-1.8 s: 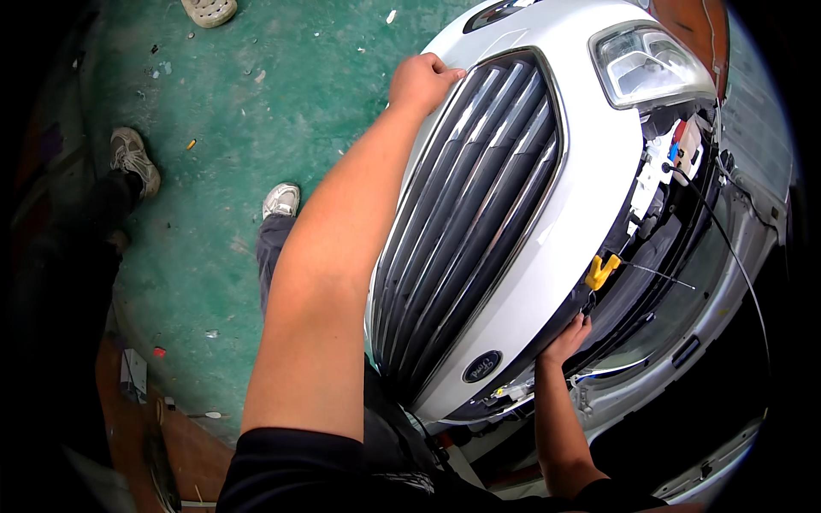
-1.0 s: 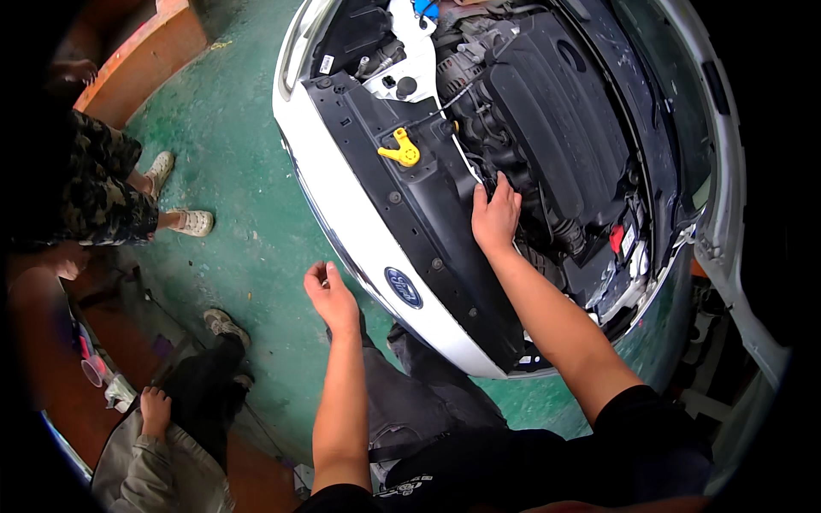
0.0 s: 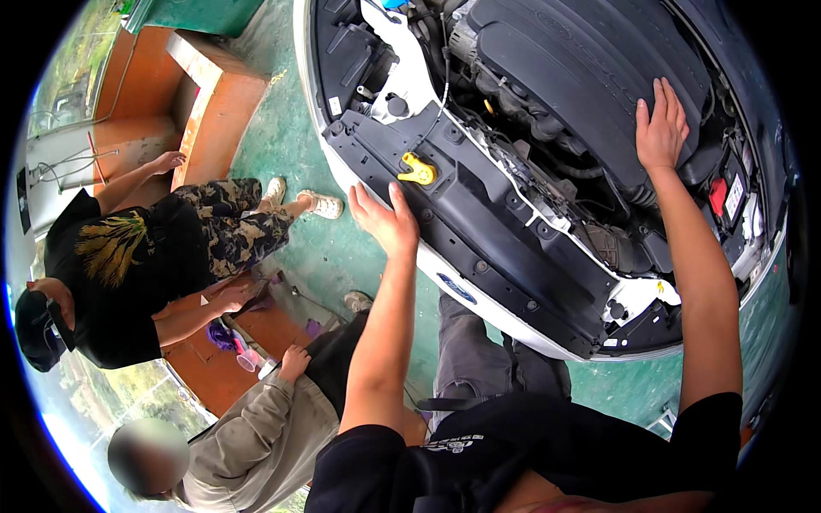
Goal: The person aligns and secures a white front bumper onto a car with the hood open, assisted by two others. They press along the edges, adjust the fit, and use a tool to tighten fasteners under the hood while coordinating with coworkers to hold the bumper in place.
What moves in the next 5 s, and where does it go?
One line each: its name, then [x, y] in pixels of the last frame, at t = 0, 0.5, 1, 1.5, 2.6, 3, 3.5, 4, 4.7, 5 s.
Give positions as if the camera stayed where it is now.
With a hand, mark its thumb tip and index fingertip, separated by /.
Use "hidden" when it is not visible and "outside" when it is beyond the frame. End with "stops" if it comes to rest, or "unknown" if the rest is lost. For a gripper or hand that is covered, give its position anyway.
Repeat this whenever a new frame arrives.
left hand: [394, 185]/[357, 182] [375, 111]/[342, 105] [375, 113]/[350, 115] [375, 109]/[353, 113] [363, 106]/[337, 99] [463, 154]/[461, 131] [477, 154]/[465, 144] [491, 165]/[476, 147] [490, 190]/[479, 185] [318, 289]/[330, 290]
right hand: [641, 101]/[656, 79] [636, 79]/[649, 59] [615, 37]/[633, 19] [616, 36]/[633, 17] stops

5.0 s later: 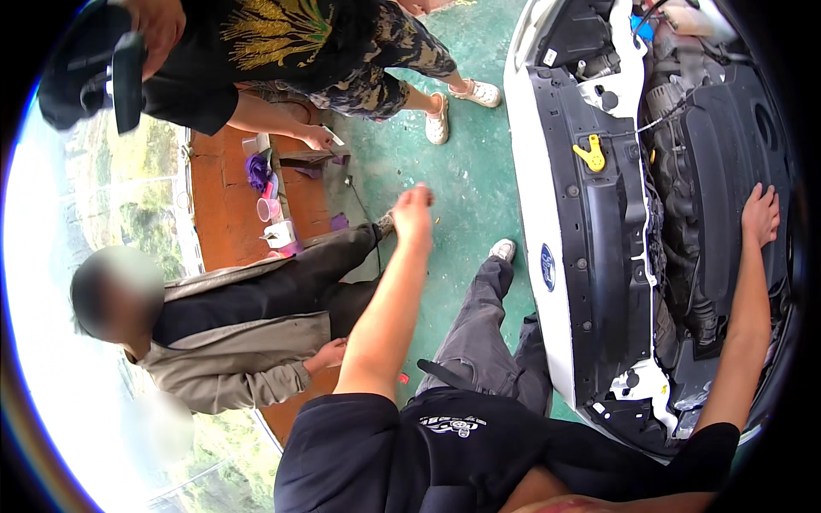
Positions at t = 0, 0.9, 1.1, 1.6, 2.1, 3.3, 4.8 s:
small flat metal tool: [333, 136] [363, 127] [371, 124] [563, 281] [599, 315] [637, 271] [639, 264]
left hand: [425, 183]/[434, 193] [378, 115]/[380, 116] [378, 133]/[382, 135] [543, 313]/[545, 304] [627, 192]/[643, 180] [622, 218]/[633, 205] [628, 232]/[633, 221]
right hand: [759, 188]/[773, 189] [571, 420]/[568, 417] [579, 404]/[578, 400] [551, 325]/[561, 312] [598, 320]/[597, 320] [634, 278]/[636, 273] [637, 275]/[637, 270]

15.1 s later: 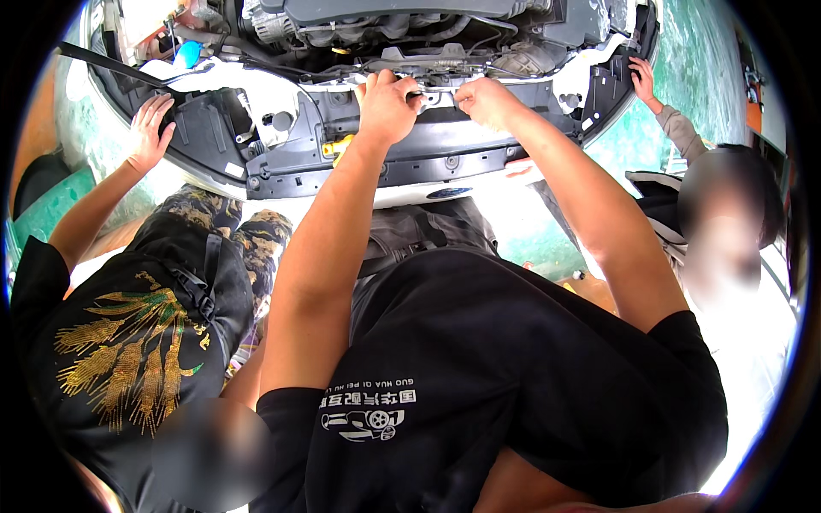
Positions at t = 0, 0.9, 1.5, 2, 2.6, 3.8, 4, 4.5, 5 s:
right hand: [463, 105]/[458, 106] [468, 94]/[462, 89] [465, 98]/[460, 95] stops

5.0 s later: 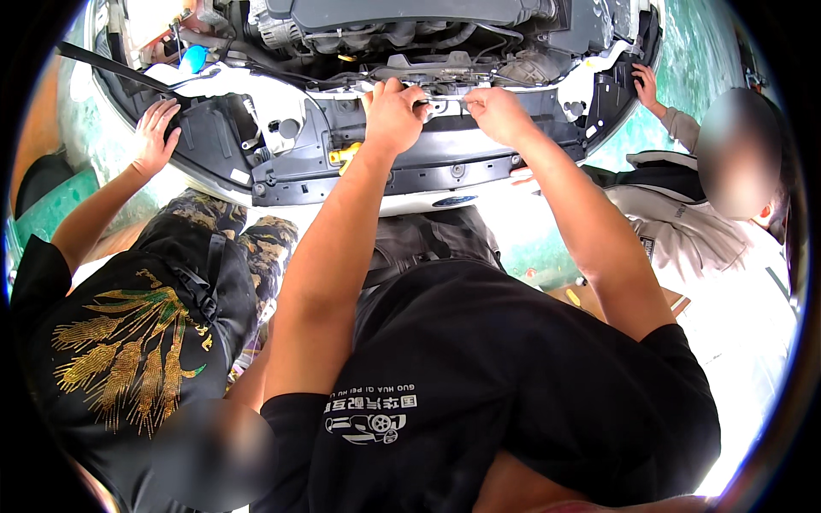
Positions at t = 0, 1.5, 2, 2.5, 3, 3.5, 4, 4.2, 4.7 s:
right hand: [470, 107]/[464, 102] [468, 108]/[461, 101] [467, 109]/[462, 103] [467, 111]/[464, 104] [473, 120]/[470, 107] stops

